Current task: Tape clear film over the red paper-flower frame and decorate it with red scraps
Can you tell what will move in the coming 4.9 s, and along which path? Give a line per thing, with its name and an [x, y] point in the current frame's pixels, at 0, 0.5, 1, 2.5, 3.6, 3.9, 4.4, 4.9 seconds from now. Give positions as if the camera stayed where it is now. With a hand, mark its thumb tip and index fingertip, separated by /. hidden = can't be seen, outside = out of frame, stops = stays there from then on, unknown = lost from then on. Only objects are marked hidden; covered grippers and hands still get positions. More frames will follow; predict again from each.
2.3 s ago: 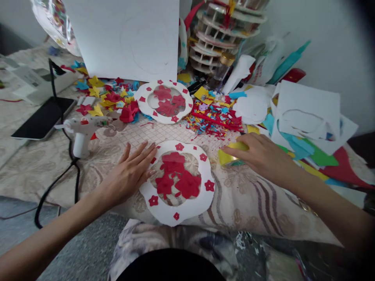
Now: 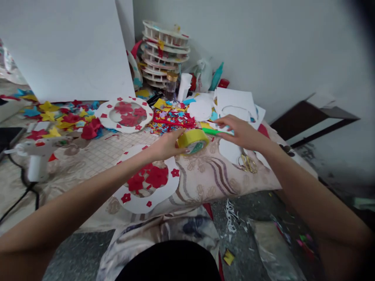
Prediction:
yellowish roll of clear tape: [193, 141] [195, 142] [194, 142] [190, 140] [189, 138] [188, 140] [191, 130] [237, 143]
gold-handled scissors: [247, 161] [245, 157] [228, 179] [190, 170] [191, 169] [192, 170] [192, 168] [189, 169]
left hand: [187, 151]/[187, 132] [192, 145]/[189, 134] [192, 143]/[188, 137] [193, 139]/[187, 135] [189, 133]/[184, 132] [188, 135]/[183, 135] [189, 125]/[183, 128] [234, 133]/[227, 137]
right hand: [219, 137]/[214, 128] [244, 162]/[248, 156] [222, 184]/[225, 176] [178, 157]/[187, 172] [180, 159]/[189, 170] [180, 157]/[189, 170] [180, 159]/[189, 170] [185, 171]/[189, 171]

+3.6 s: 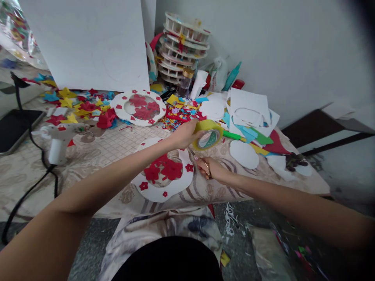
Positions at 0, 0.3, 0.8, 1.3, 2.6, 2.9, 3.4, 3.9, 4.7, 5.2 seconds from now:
white paper frame with red flowers: [162, 169] [162, 169] [162, 169] [162, 169] [160, 172] [154, 171] [163, 174] [169, 170] [172, 173] [170, 174]
yellowish roll of clear tape: [206, 136] [205, 138] [211, 128] [250, 145] [246, 153] stops
gold-handled scissors: [204, 167] [204, 169] [205, 167] [201, 167] [199, 165] [212, 160] [225, 171] stops
left hand: [205, 132]/[199, 130] [203, 133]/[196, 132] [206, 123]/[199, 126] [249, 136]/[240, 139] [137, 157]/[130, 149] [129, 155]/[125, 149] [134, 158]/[129, 150] [140, 162]/[133, 155] stops
right hand: [192, 156]/[200, 169] [192, 154]/[199, 168] [192, 156]/[200, 169] [195, 169]/[199, 169] [199, 170]/[201, 171] [210, 166]/[212, 166] [205, 163]/[198, 148] [199, 155]/[194, 154] [201, 152]/[196, 143] [200, 154]/[198, 150]

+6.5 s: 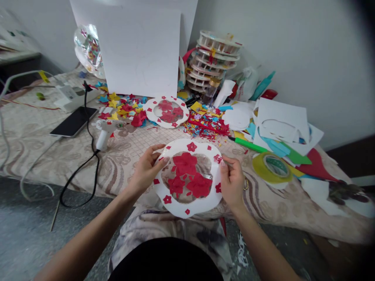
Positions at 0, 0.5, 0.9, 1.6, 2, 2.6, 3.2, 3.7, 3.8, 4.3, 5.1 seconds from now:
white paper frame with red flowers: [189, 176] [190, 174] [190, 175] [187, 178] [187, 178] [185, 177] [187, 179] [187, 179] [185, 176] [182, 175] [180, 175]
left hand: [169, 159]/[166, 148] [162, 162]/[162, 147] [162, 160]/[166, 151] [162, 161]/[165, 154] [162, 162]/[163, 154] [160, 161]/[161, 155] [161, 161]/[164, 155] [163, 161]/[164, 155] [162, 159]/[163, 154] [161, 156]/[162, 153] [157, 157]/[156, 153]
right hand: [223, 164]/[223, 160] [226, 165]/[226, 160] [226, 165]/[225, 161] [227, 161]/[219, 162] [225, 162]/[216, 160] [222, 162]/[216, 170] [227, 159]/[207, 163] [229, 158]/[211, 159] [233, 159]/[218, 159] [267, 170]/[261, 168] [272, 164]/[272, 161]

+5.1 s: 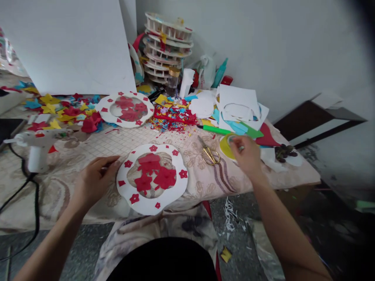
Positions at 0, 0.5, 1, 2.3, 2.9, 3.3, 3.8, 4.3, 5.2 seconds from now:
yellowish roll of clear tape: [233, 146] [235, 147] [238, 141] [208, 139] [201, 139] [199, 140] [196, 141] stops
left hand: [120, 164]/[120, 159] [113, 162]/[109, 152] [104, 163]/[98, 157] [199, 168]/[197, 157] [201, 165]/[200, 163] [195, 166]/[197, 162] [195, 165]/[194, 166] [193, 168]/[192, 169] [192, 166]/[194, 168]
right hand: [232, 144]/[232, 142] [238, 144]/[243, 145] [242, 140]/[244, 141] [210, 143]/[209, 146] [206, 144]/[206, 148] [205, 144]/[204, 148] [204, 145]/[201, 150] [204, 148]/[202, 153] [202, 147]/[200, 153]

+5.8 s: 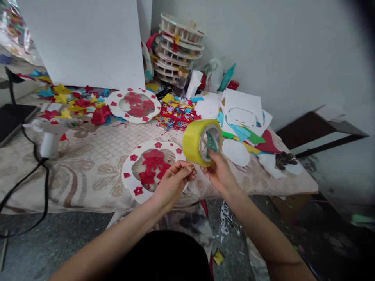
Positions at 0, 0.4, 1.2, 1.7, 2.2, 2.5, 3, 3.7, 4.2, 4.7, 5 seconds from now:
yellowish roll of clear tape: [202, 143] [203, 145] [208, 149] [212, 156] [208, 154] [206, 154] [201, 153] [195, 149] [195, 150] [193, 151] [193, 152]
left hand: [193, 167]/[191, 169] [187, 168]/[188, 172] [147, 162]/[144, 166] [122, 158]/[119, 161] [125, 156]/[122, 160] stops
right hand: [208, 149]/[207, 154] [207, 151]/[209, 152] [212, 153]/[218, 139] [216, 154]/[214, 144] unknown

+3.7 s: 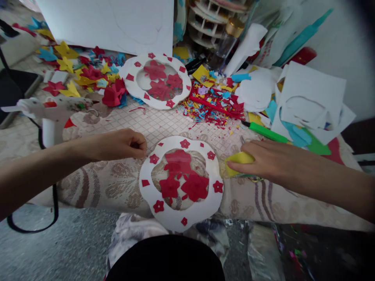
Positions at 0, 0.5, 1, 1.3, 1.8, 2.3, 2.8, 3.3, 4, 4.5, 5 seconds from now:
yellowish roll of clear tape: [244, 165] [243, 165] [237, 164] [236, 166] [228, 166] [228, 168] [229, 169] [230, 169] [230, 170] [233, 173] [236, 173]
left hand: [143, 158]/[137, 158] [144, 157]/[137, 158] [144, 157]/[138, 160] [145, 157]/[138, 160] [145, 158]/[138, 160] [136, 155]/[135, 154] [151, 205]/[161, 168] [145, 198]/[155, 166] [184, 208]/[185, 167] [181, 206]/[179, 164] [220, 208]/[219, 172]
right hand: [251, 164]/[237, 171] [249, 163]/[233, 169] [244, 162]/[230, 167] [237, 163]/[230, 168] [228, 168]/[225, 171] [228, 168]/[224, 171] [229, 167]/[224, 170] [231, 166]/[226, 169] [230, 167]/[226, 169] [234, 163]/[217, 159] [235, 164]/[219, 159]

